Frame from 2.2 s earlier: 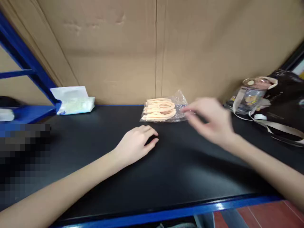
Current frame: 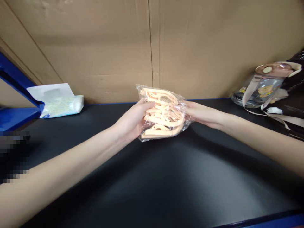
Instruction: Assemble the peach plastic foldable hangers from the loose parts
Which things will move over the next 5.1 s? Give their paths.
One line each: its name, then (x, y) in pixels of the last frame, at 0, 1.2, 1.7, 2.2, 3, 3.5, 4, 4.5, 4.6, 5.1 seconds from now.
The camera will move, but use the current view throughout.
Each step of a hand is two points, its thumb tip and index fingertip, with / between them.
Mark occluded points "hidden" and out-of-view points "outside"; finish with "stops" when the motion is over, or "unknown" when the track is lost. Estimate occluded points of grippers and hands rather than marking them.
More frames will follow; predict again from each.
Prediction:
clear plastic bag: (164, 113) (204, 102) (234, 106) (234, 110) (234, 110) (234, 110) (234, 110) (234, 110) (234, 110) hidden
clear plastic bag: hidden (165, 110) (173, 108) (180, 113) (123, 107) (91, 119) (166, 125) (219, 143) (218, 142) (244, 106)
bunch of peach folding hangers: (162, 114) (163, 173) stops
bunch of peach folding hangers: hidden (159, 109) (159, 108) (167, 110) (162, 109) (158, 136) (128, 131) (128, 131) (128, 131) (159, 137)
left hand: (156, 104)/(158, 100) (157, 85)/(156, 91) (153, 105)/(150, 104) (159, 95)/(160, 98) (125, 88)/(132, 87) (91, 95)/(105, 92) (134, 99)/(141, 78) (178, 129)/(190, 138) (178, 134)/(191, 146) (157, 149)/(159, 128)
right hand: (171, 108)/(165, 108) (217, 97)/(222, 87) (204, 110)/(204, 103) (185, 106)/(185, 105) (173, 109)/(176, 102) (169, 133)/(171, 123) (197, 48)/(183, 40) (176, 87)/(183, 92) (180, 85)/(187, 89) (207, 88)/(210, 88)

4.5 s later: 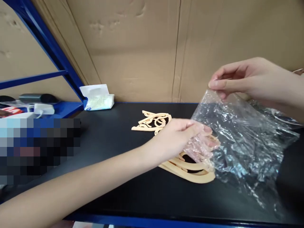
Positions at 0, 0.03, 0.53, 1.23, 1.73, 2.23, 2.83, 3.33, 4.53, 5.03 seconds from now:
clear plastic bag: (242, 146) (241, 145) (274, 112) (274, 112) (254, 117) (262, 107) (253, 84) stops
bunch of peach folding hangers: (159, 122) (159, 122) (183, 131) (178, 135) stops
peach folding hanger: hidden hidden (192, 124) (185, 121) (185, 117) (190, 122) (190, 122) (189, 91) (215, 89) (179, 95)
left hand: (205, 124)/(216, 133) (205, 129)/(217, 140) (182, 140)/(183, 124) (165, 114)/(165, 116) (177, 105)/(170, 108) (180, 110)/(177, 108) (182, 112)/(179, 112) (186, 84)/(188, 89) (162, 91)/(160, 96) (182, 90)/(185, 93)
right hand: (206, 89)/(210, 93) (209, 87)/(213, 91) (230, 91)/(233, 91) (185, 115)/(184, 116) (214, 115)/(221, 111) (242, 111)/(241, 115) (196, 114)/(193, 114) (191, 87)/(198, 90) (197, 60)/(196, 67) (198, 85)/(196, 83)

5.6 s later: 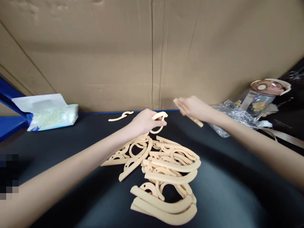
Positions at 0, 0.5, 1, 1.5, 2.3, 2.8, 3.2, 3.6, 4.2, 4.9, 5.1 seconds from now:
peach folding hanger: (158, 120) (163, 119) (166, 111) (164, 108) (165, 109) (166, 108) hidden hidden hidden hidden hidden
peach folding hanger: hidden hidden hidden hidden hidden hidden (178, 146) (178, 147) (185, 124) (199, 124) (178, 110)
peach curved hanger arm: (189, 114) (189, 120) stops
left hand: (169, 123)/(164, 124) (162, 102)/(163, 105) (167, 101)/(163, 109) (163, 103)/(167, 110) (164, 108)/(165, 115) (159, 110)/(160, 115) (139, 110)/(137, 111) (146, 113)/(147, 111) (166, 108)/(166, 117) (140, 110)/(135, 115) (142, 97)/(149, 109)
right hand: (180, 106)/(180, 110) (179, 115)/(182, 111) (168, 103)/(167, 111) (177, 105)/(171, 106) (178, 104)/(179, 104) (175, 109)/(174, 113) (186, 111)/(192, 115) (167, 140)/(173, 145) (177, 110)/(175, 107) (185, 87)/(184, 95) (197, 75)/(192, 79)

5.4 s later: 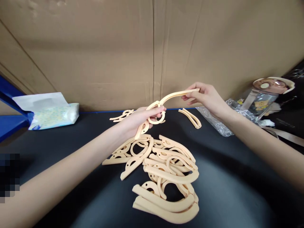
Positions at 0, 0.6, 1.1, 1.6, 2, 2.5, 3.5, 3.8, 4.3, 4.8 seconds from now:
peach folding hanger: (161, 109) (156, 117) (157, 116) (171, 104) (185, 119) (171, 105) hidden hidden hidden hidden
peach folding hanger: hidden hidden hidden hidden hidden (178, 147) (178, 147) (178, 147) (177, 143) (187, 122)
left hand: (166, 107)/(165, 113) (165, 121)/(160, 121) (157, 98)/(158, 102) (164, 104)/(159, 111) (166, 107)/(166, 113) (164, 102)/(169, 115) (158, 111)/(159, 116) (140, 106)/(135, 108) (152, 112)/(151, 117) (167, 105)/(163, 114)
right hand: (186, 94)/(186, 95) (182, 101)/(178, 105) (180, 107)/(182, 111) (175, 102)/(172, 103) (175, 105)/(175, 111) (192, 90)/(194, 88) (182, 105)/(180, 105) (183, 106)/(187, 107) (167, 136)/(171, 139) (186, 106)/(177, 106)

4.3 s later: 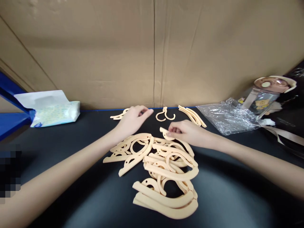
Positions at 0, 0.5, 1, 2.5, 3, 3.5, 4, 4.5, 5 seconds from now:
peach folding hanger: (177, 141) (187, 120) (205, 119) (164, 117) (158, 112) (169, 101) (171, 101) (172, 101) (166, 94)
left hand: (152, 111)/(151, 115) (167, 103)/(163, 112) (144, 103)/(138, 113) (174, 118)/(165, 121) (167, 111)/(151, 114) (167, 101)/(165, 109) (165, 100)/(164, 107) (164, 99)/(162, 106) (151, 94)/(153, 100)
right hand: (166, 134)/(170, 137) (186, 104)/(177, 104) (182, 92)/(183, 99) (179, 110)/(177, 112) (187, 105)/(191, 109) (175, 100)/(175, 108) (177, 104)/(174, 102) (178, 101)/(170, 95) (182, 107)/(181, 104)

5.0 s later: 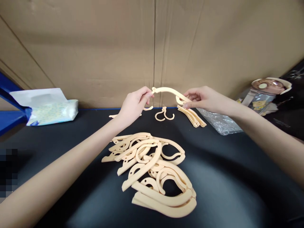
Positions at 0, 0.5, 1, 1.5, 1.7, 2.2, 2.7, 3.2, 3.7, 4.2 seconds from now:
peach folding hanger: (166, 94) (170, 99) (184, 111) (173, 101) (168, 109) (167, 117) hidden hidden hidden hidden
peach folding hanger: (145, 161) (145, 161) (145, 161) (145, 161) (145, 161) (145, 161) (145, 161) (145, 161) (155, 127) (181, 115)
left hand: (151, 93)/(153, 99) (156, 97)/(158, 102) (170, 102)/(169, 111) (162, 100)/(166, 114) (167, 109)/(166, 115) (165, 112)/(163, 121) (130, 106)/(124, 112) (161, 140)/(155, 137) (157, 127)/(149, 131) (157, 101)/(158, 108)
right hand: (182, 107)/(181, 104) (178, 112)/(183, 109) (181, 100)/(178, 103) (193, 89)/(194, 87) (181, 106)/(183, 104) (178, 114)/(174, 116) (193, 107)/(192, 108) (164, 135)/(166, 134) (165, 118)/(171, 123) (176, 108)/(177, 106)

